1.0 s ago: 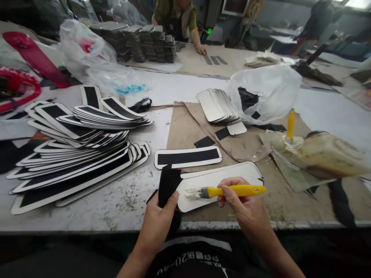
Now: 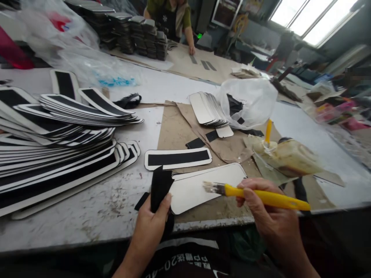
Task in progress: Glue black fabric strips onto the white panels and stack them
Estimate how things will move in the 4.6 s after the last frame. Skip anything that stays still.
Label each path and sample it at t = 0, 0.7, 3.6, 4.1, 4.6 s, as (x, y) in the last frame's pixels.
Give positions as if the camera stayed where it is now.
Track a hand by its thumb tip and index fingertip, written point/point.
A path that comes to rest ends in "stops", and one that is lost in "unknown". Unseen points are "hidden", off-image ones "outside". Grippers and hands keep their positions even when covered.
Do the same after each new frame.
yellow-handled glue brush: (252, 195) (253, 185) hidden hidden (240, 191)
right hand: (245, 190)/(242, 191) (249, 182)/(248, 184) unknown

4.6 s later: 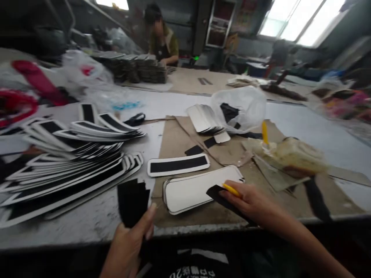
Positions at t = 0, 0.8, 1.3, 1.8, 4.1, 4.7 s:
yellow-handled glue brush: (231, 189) (179, 189) (176, 190) (233, 173) (256, 198) (257, 190)
bundle of black fabric strips: hidden (151, 191) (155, 190) (153, 192) hidden (143, 192)
single black fabric strip: (229, 202) (195, 199) (195, 200) (199, 191) (201, 194) (205, 188)
right hand: (220, 191)/(228, 201) (175, 195)/(182, 196) (175, 195)/(180, 196) (227, 176)/(232, 180) (238, 179)/(241, 186) (237, 178)/(240, 187)

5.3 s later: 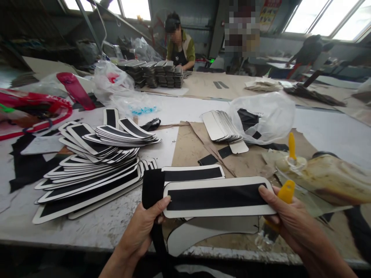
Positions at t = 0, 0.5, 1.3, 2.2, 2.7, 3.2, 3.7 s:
yellow-handled glue brush: (277, 212) (265, 207) (270, 205) (272, 194) (282, 205) (273, 209) (255, 200)
bundle of black fabric strips: (153, 192) (147, 188) (144, 195) (146, 187) (149, 184) (151, 182) (150, 189)
white rounded panel: (219, 198) (210, 193) (204, 200) (205, 200) (209, 198) (209, 195) (207, 177)
single black fabric strip: (219, 198) (210, 193) (204, 200) (205, 200) (209, 198) (209, 195) (207, 177)
left hand: (171, 197)/(163, 204) (165, 191)/(164, 194) (164, 193)/(155, 186) (170, 193)/(158, 180) unknown
right hand: (259, 188)/(266, 201) (248, 184)/(255, 197) (246, 193)/(255, 209) (252, 187)/(255, 198) (261, 182)/(252, 190) (260, 175)/(259, 193) (241, 177)/(240, 187)

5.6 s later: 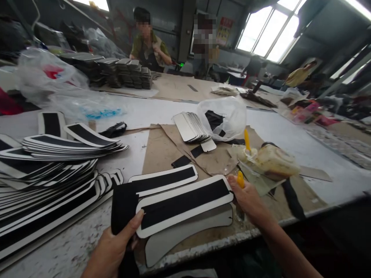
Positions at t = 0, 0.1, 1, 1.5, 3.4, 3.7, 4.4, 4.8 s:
yellow-handled glue brush: (241, 189) (243, 188) (170, 223) (166, 216) (282, 175) (235, 195) (188, 200) (188, 205)
bundle of black fabric strips: (125, 208) (129, 207) (130, 210) (134, 210) hidden (132, 210) stops
white rounded panel: (185, 204) (187, 203) (183, 200) (184, 203) hidden (187, 197) (180, 200) (178, 201)
single black fabric strip: (185, 204) (186, 203) (195, 198) (198, 198) (198, 185) stops
left hand: (147, 212)/(138, 225) (149, 211)/(139, 225) (143, 210)/(144, 223) (143, 212)/(143, 230) unknown
right hand: (228, 177)/(230, 191) (230, 177)/(232, 190) (160, 216)/(153, 223) (160, 211)/(154, 214) (276, 172)/(272, 171) (237, 188)/(229, 189) (189, 188)/(184, 193) (188, 193)/(185, 201)

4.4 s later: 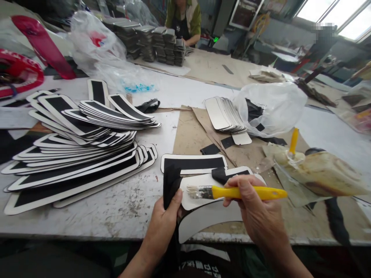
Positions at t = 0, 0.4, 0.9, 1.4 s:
yellow-handled glue brush: (235, 192) (235, 198) (258, 169) (236, 170)
single black fabric strip: (225, 175) (225, 175) (228, 179) (215, 176)
right hand: (238, 181)/(229, 183) (236, 186)/(228, 191) (246, 166)/(251, 180) (224, 174)/(228, 181)

